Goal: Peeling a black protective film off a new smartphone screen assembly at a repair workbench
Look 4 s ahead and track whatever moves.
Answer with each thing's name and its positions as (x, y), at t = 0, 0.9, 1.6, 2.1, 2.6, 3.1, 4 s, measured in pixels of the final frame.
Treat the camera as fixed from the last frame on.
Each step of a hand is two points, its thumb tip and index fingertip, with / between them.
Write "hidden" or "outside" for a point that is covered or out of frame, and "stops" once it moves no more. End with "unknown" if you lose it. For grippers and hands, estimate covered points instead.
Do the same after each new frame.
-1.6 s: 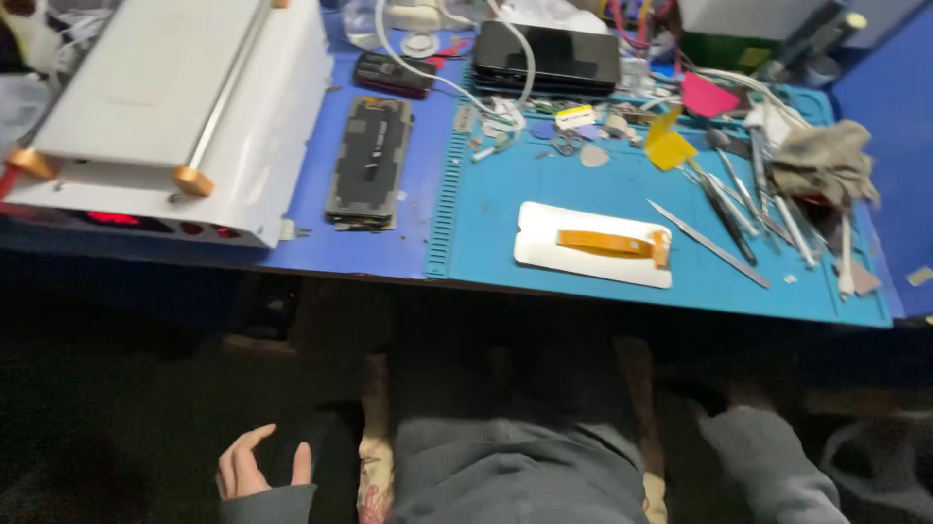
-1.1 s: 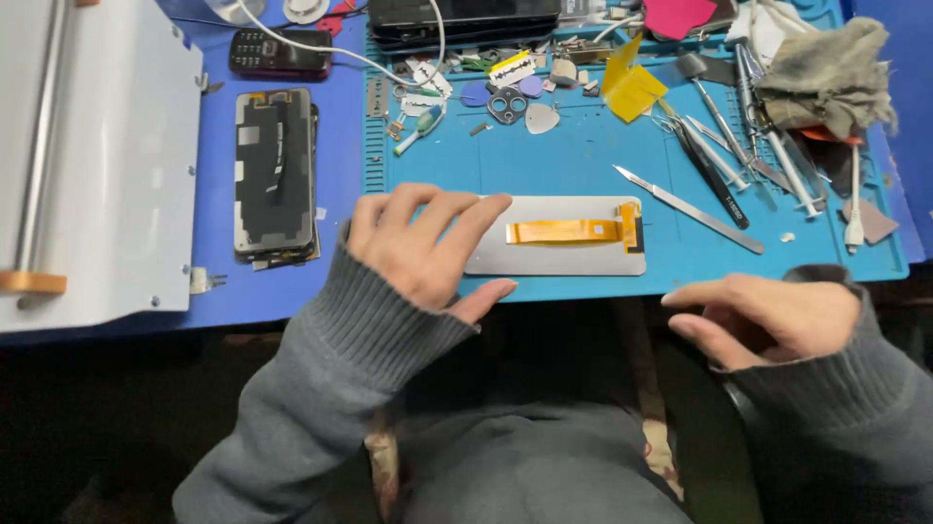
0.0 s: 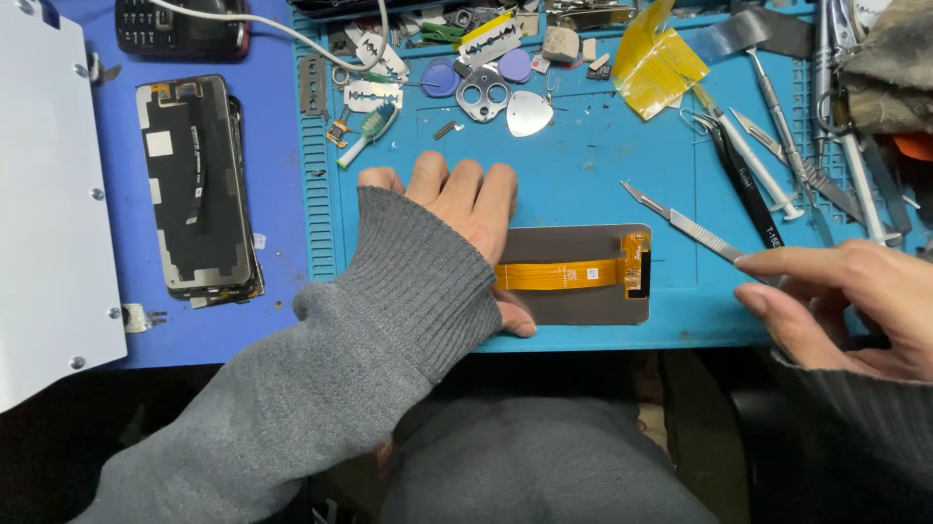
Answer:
black smartphone screen with orange flex cable: (545, 277) (573, 317) (644, 175) (608, 178) (638, 166) (667, 116) (616, 178)
left hand: (530, 343)/(483, 215) (521, 466)/(530, 461) (416, 264)/(385, 172) (495, 257)/(492, 238) (483, 268)/(506, 203) (433, 263)/(498, 221) (451, 251)/(485, 190)
right hand: (745, 297)/(744, 257) (665, 301)/(649, 234) (685, 210)/(712, 201) (621, 233)/(643, 222) (656, 258)/(657, 207) (689, 209)/(695, 154) (654, 184)/(666, 163)

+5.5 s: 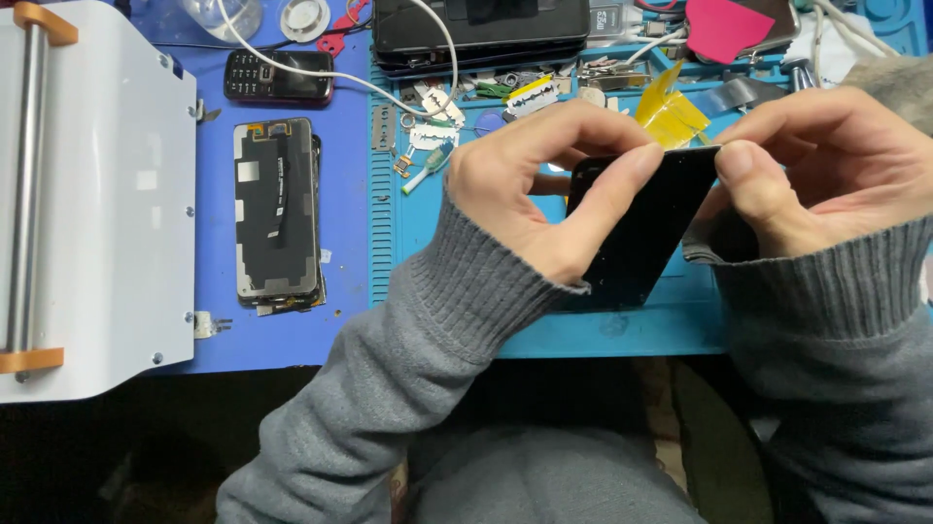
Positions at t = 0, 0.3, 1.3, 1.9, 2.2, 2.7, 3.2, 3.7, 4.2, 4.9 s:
black smartphone screen with orange flex cable: (636, 233) (643, 234) (630, 238) (627, 223) (627, 224) (631, 211) (631, 201) (644, 202) (648, 186) (591, 203)
left hand: (645, 151)/(645, 167) (646, 155)/(645, 165) (638, 159)/(639, 163) (596, 141)/(597, 141) (591, 139)/(587, 145) (580, 191)/(572, 208) (577, 191)/(573, 204) (569, 274)/(579, 208) (579, 252)/(573, 250) (609, 295)/(578, 213)
right hand: (722, 139)/(735, 142) (782, 147)/(721, 145) (738, 156)/(713, 147) (711, 143)/(737, 133) (736, 173)/(719, 133) (703, 157)/(722, 148) (661, 228)/(682, 211) (660, 213)/(688, 217) (704, 214)/(694, 204) (773, 138)/(758, 115)

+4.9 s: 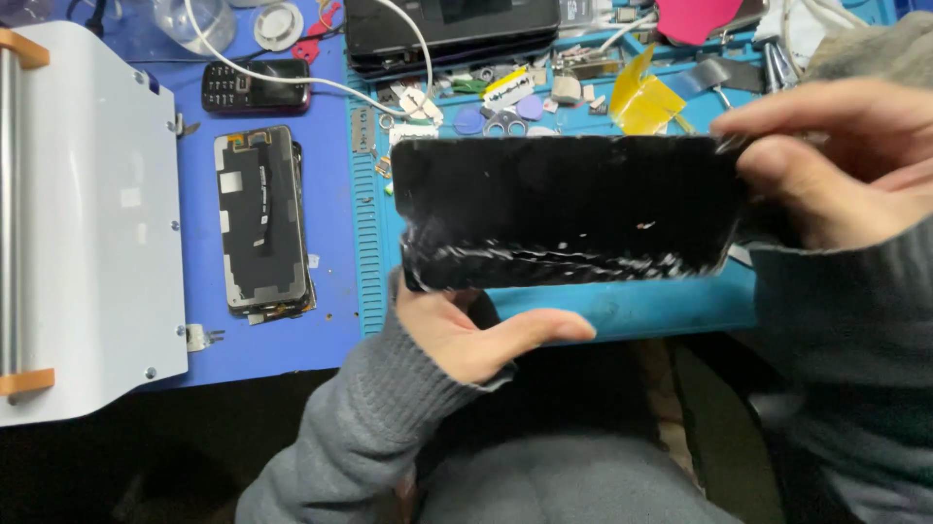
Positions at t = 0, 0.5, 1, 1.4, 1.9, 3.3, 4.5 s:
black smartphone screen with orange flex cable: (566, 211) (571, 178) (578, 140) (566, 127) (568, 107) (579, 201) (581, 210)
left hand: (579, 312)/(546, 229) (446, 214)/(447, 155) (562, 239)/(547, 222) (553, 218)/(542, 187) (568, 239)/(522, 143) (541, 208)/(530, 147) (536, 199)/(543, 156)

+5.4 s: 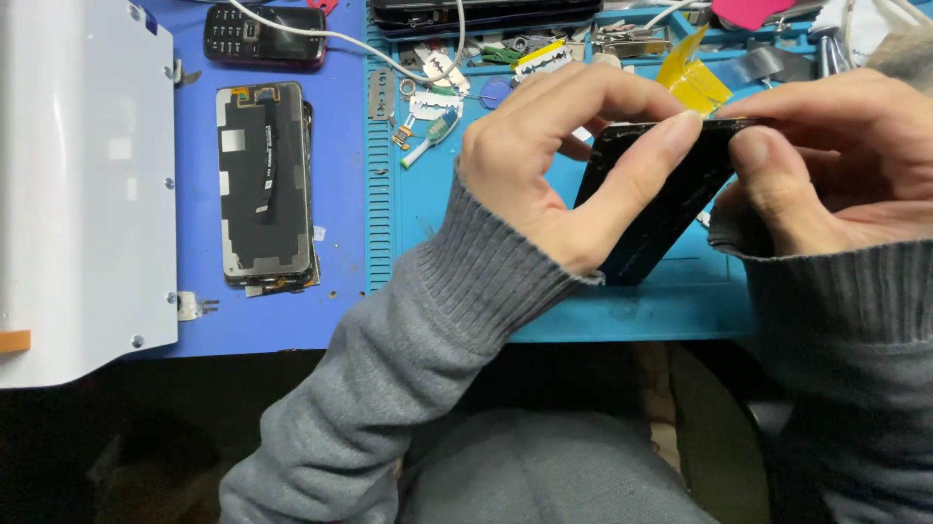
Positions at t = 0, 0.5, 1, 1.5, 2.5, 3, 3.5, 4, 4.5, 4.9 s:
left hand: (676, 130)/(671, 135) (665, 127)/(668, 118) (651, 101)/(691, 114) (701, 115)/(689, 101) (726, 91)/(691, 101) (740, 86)/(702, 99) (728, 129)/(695, 104) (723, 122)/(696, 105) (732, 102)/(701, 97) (700, 121)/(695, 94)
right hand: (742, 124)/(743, 109) (811, 109)/(729, 92) (720, 112)/(727, 110) (760, 76)/(744, 99) (730, 113)/(719, 92) (737, 102)/(729, 98) (754, 82)/(736, 115) (770, 87)/(740, 108) (742, 104)/(731, 102) (730, 85)/(741, 87)

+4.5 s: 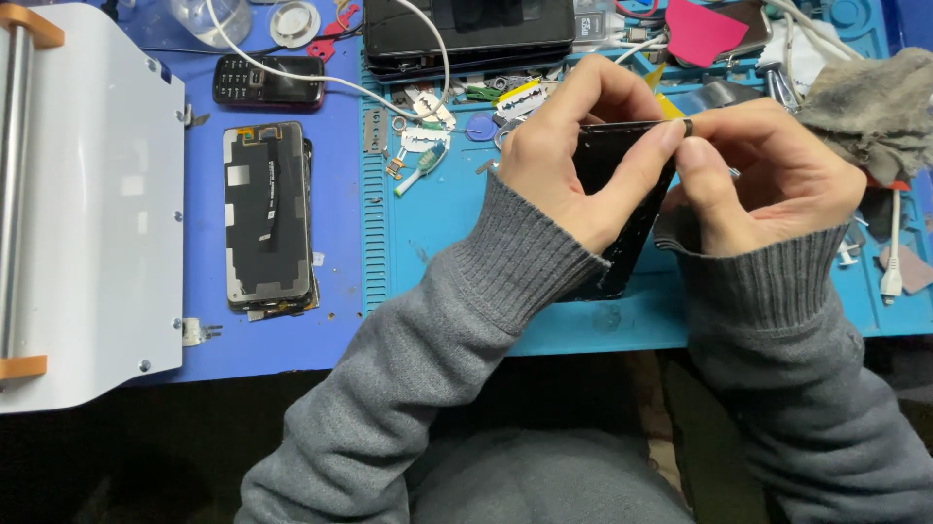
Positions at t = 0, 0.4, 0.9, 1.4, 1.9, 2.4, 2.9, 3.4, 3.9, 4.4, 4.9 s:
left hand: (674, 130)/(650, 126) (650, 146)/(645, 125) (649, 146)/(643, 132) (663, 122)/(638, 137) (638, 133)/(648, 128) (659, 145)/(646, 133) (664, 117)/(636, 138) (628, 113)/(632, 129) (652, 131)/(634, 132) (619, 100)/(625, 124) (644, 124)/(628, 117)
right hand: (689, 133)/(681, 131) (678, 117)/(688, 119) (694, 112)/(684, 114) (664, 135)/(678, 120) (674, 129)/(687, 117) (695, 120)/(688, 116) (666, 139)/(681, 119) (662, 122)/(676, 119) (688, 152)/(682, 117) (653, 130)/(672, 115) (665, 141)/(671, 113)

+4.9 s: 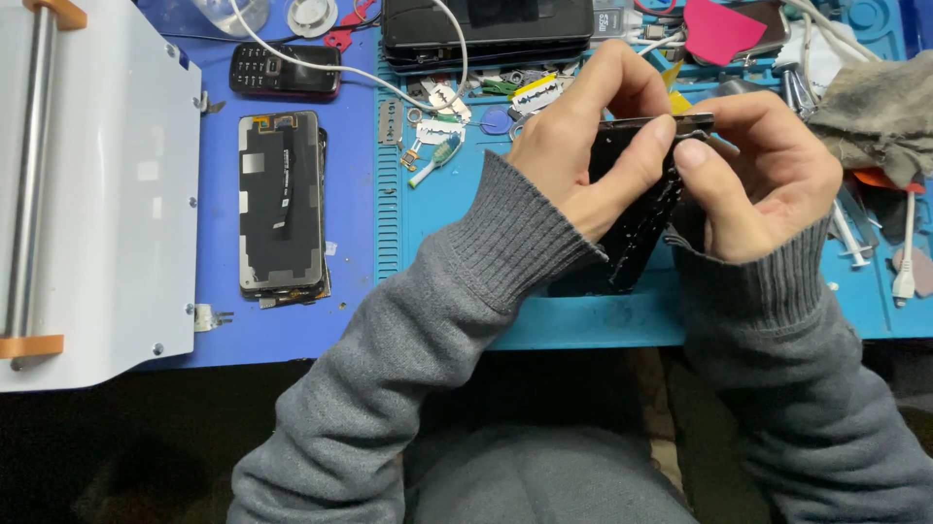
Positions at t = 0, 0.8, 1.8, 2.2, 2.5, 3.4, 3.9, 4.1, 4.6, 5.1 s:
black smartphone screen with orange flex cable: (631, 210) (651, 249) (648, 185) (637, 195) (632, 207) stops
left hand: (665, 125)/(648, 117) (638, 166)/(628, 148) (679, 101)/(669, 108) (659, 125)/(661, 118) (653, 136)/(664, 123) (666, 115)/(650, 117) (654, 142)/(665, 130) (674, 131)/(650, 127) (656, 140)/(648, 129) (659, 122)/(633, 123)
right hand: (683, 143)/(689, 116) (706, 152)/(700, 134) (691, 127)/(711, 111) (690, 133)/(697, 122) (682, 145)/(694, 135) (653, 160)/(685, 126) (685, 120)/(689, 116) (682, 125)/(691, 118) (695, 143)/(689, 120) (664, 139)/(682, 120)

